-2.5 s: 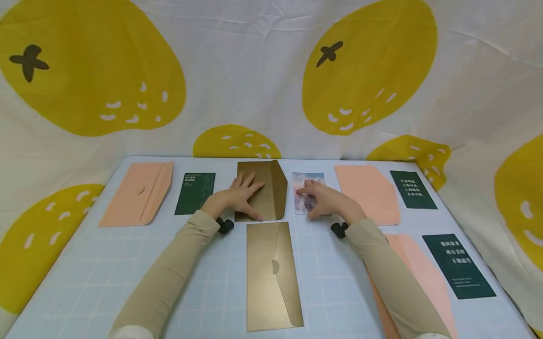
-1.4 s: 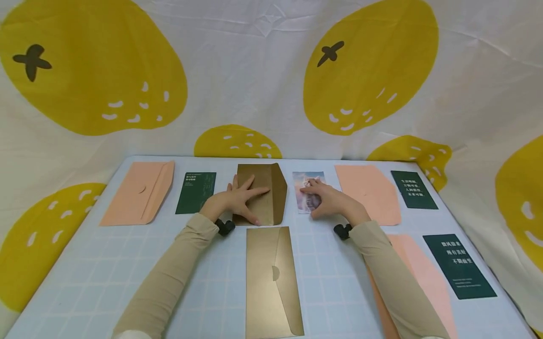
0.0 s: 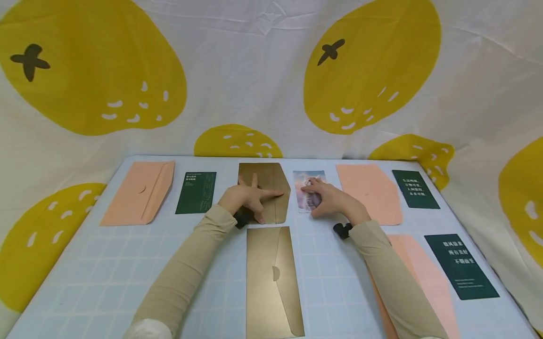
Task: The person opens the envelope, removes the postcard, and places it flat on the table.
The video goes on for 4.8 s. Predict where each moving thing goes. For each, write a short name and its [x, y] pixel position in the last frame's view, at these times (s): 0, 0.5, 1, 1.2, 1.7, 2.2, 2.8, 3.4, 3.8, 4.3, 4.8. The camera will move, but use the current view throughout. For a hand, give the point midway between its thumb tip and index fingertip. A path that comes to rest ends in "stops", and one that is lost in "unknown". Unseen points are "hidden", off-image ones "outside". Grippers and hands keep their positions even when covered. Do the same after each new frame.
gold envelope: [272, 281] [272, 281] [272, 281] [272, 281] [274, 282] [267, 284] [253, 286] stops
left hand: [271, 207] [272, 207] [272, 206] [271, 231] [273, 285] [268, 294] [252, 298] [248, 297] [247, 296] [251, 297] [258, 302]
right hand: [307, 201] [311, 200] [312, 191] [304, 201] [280, 269] [272, 292] [256, 298] [253, 299] [256, 296] [277, 280] [284, 277]

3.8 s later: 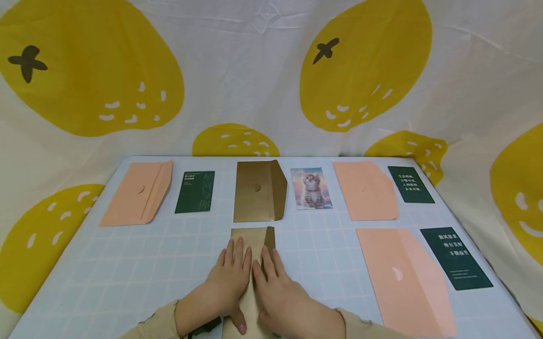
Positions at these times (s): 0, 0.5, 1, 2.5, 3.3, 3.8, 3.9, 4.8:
left hand: [248, 292] [251, 293] [258, 297] [276, 265] [270, 264] [266, 273] [266, 275] [268, 278]
right hand: [257, 291] [276, 275] [284, 272] [284, 274] [278, 273] [273, 277] [272, 274] [291, 255]

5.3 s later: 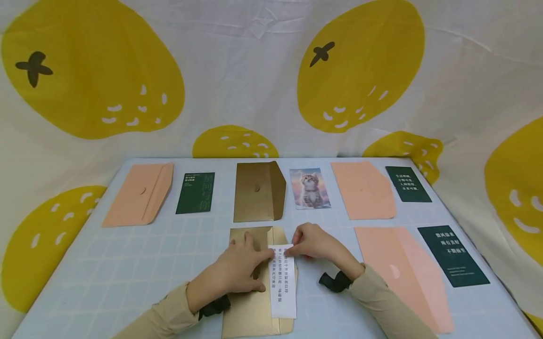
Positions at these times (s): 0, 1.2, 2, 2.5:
white and green text postcard: [280, 281] [288, 280] [325, 270] [335, 268]
right hand: [289, 253] [300, 254] [333, 245] [343, 246]

